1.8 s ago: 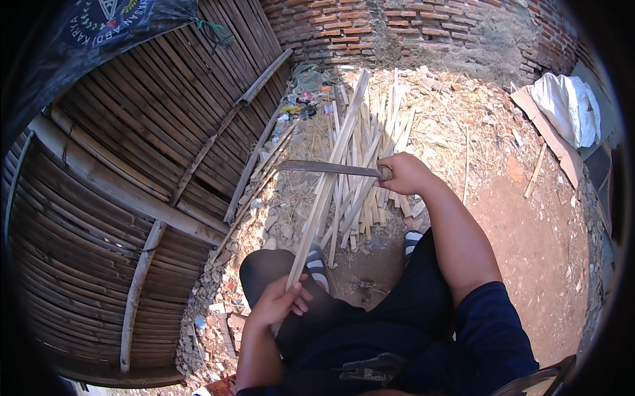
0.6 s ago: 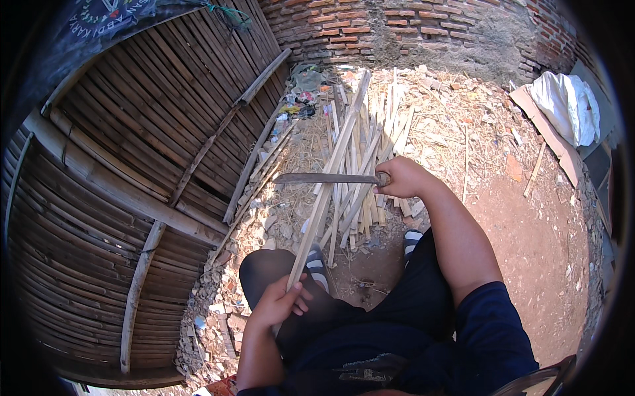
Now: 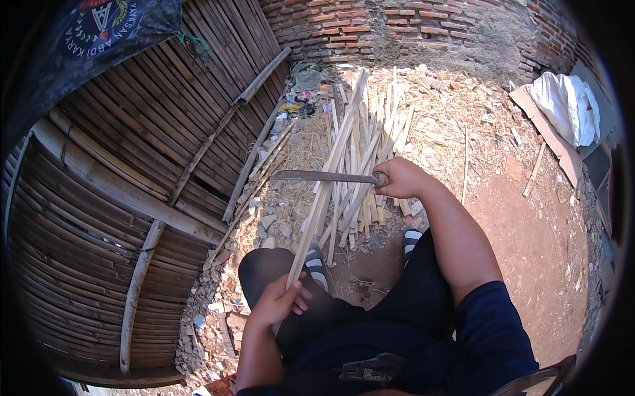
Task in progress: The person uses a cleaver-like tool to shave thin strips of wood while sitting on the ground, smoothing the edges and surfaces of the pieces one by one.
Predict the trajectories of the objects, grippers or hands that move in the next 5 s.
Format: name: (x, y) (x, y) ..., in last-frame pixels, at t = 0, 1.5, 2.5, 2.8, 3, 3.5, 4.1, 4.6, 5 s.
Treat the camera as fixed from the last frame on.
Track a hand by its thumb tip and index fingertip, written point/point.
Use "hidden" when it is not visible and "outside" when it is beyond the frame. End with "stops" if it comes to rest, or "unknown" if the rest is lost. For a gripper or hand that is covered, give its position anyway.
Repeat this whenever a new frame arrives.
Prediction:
long metal machete: (330, 176) (329, 177) (331, 172) (332, 169) (321, 195) (318, 215) (321, 204) (317, 217) (332, 160)
right hand: (375, 194)/(378, 181) (376, 193)/(377, 180) (373, 193)/(379, 181) (375, 191)/(378, 179) (370, 199)/(373, 186) (367, 205)/(371, 192) (371, 196)/(374, 184) (367, 203)/(372, 189) (376, 183)/(381, 172)

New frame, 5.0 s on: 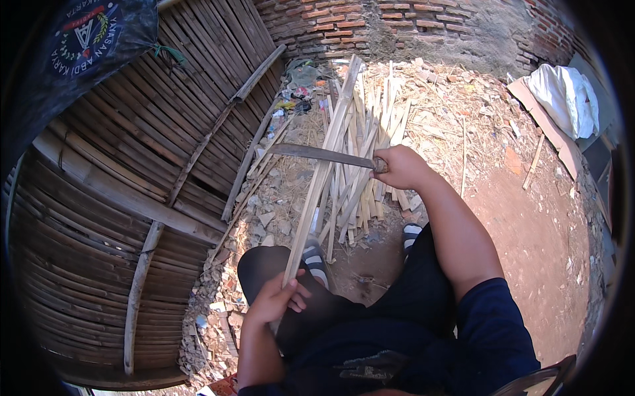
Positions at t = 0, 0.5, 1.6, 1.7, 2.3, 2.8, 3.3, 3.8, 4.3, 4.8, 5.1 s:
long metal machete: (328, 155) (339, 138) (349, 122) (345, 129) (335, 146) (342, 132) (344, 128) (334, 140) (325, 184) (317, 222) (354, 122)
right hand: (373, 178)/(379, 167) (377, 171)/(383, 160) (382, 164)/(387, 154) (382, 166)/(386, 156) (377, 174)/(380, 162) (377, 168)/(384, 157) (378, 168)/(381, 157) (374, 173)/(379, 163) (376, 187)/(377, 175) (368, 204)/(367, 190) (388, 161)/(395, 152)

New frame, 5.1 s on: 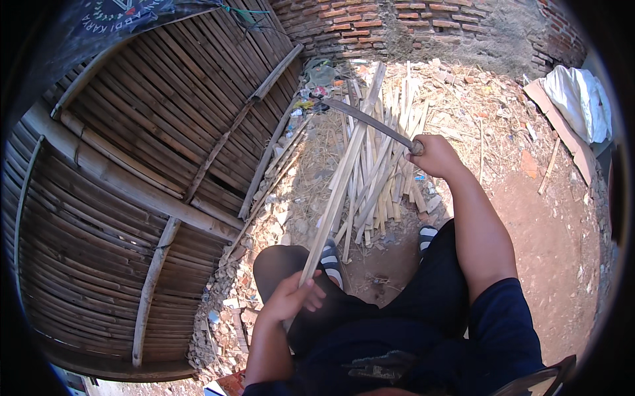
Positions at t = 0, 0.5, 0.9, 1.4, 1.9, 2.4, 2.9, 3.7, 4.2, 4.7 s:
long metal machete: (373, 123) (364, 138) (336, 218) (357, 155) (381, 118) (339, 190) (329, 239) (346, 163) (328, 225) (342, 179)
right hand: (407, 163)/(414, 154) (402, 169)/(406, 159) (394, 203)/(386, 190) (403, 178)/(404, 167) (406, 160)/(412, 152) (390, 196)/(388, 183) (379, 221)/(376, 206) (392, 185)/(394, 169) (381, 212)/(383, 198) (387, 195)/(391, 182)

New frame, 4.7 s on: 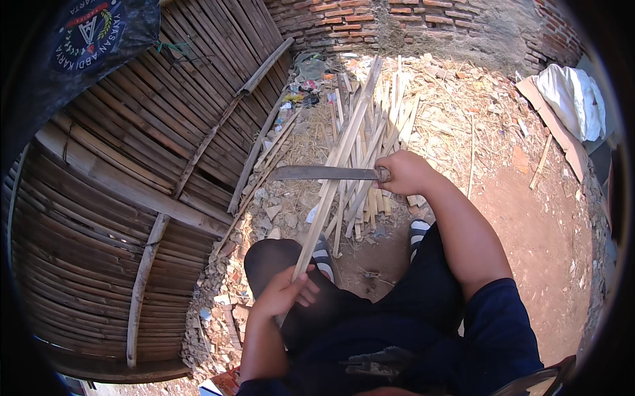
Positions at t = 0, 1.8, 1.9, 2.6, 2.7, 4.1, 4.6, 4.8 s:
long metal machete: (331, 172) (359, 117) (356, 125) (355, 130) (321, 203) (324, 215) (351, 132) (323, 219)
right hand: (377, 189)/(381, 175) (391, 158)/(397, 143) (389, 165)/(394, 149) (385, 169)/(391, 160) (374, 210)/(371, 195) (379, 205)/(374, 189) (391, 168)/(395, 155) (379, 203)/(377, 185)

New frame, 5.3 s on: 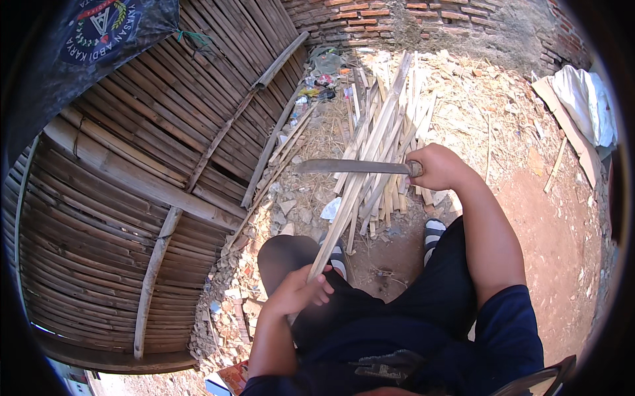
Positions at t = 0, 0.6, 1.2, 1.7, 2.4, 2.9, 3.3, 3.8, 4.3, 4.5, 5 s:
long metal machete: (359, 166) (346, 183) (359, 156) (388, 112) (370, 138) (395, 106) (349, 199) (341, 211) (380, 118) (343, 212) (368, 144)
right hand: (410, 183)/(411, 166) (399, 190)/(400, 177) (410, 177)/(410, 164) (418, 151)/(423, 142) (412, 171)/(416, 159) (419, 154)/(423, 139) (402, 200)/(398, 180) (394, 210)/(391, 192) (416, 164)/(420, 150) (400, 207)/(395, 188) (413, 177)/(415, 163)

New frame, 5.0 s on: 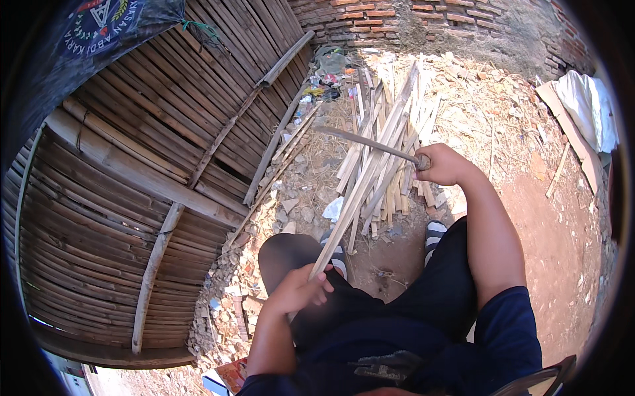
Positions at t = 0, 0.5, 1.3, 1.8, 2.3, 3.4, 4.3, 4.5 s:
long metal machete: (373, 144) (399, 96) (363, 155) (401, 104) (393, 116) (348, 212) (400, 105) (367, 157)
right hand: (417, 178)/(419, 164) (422, 152)/(428, 145) (411, 185)/(413, 170) (423, 155)/(429, 146) (417, 165)/(420, 154) (406, 206)/(403, 188) (419, 156)/(426, 149) (414, 187)/(414, 171)

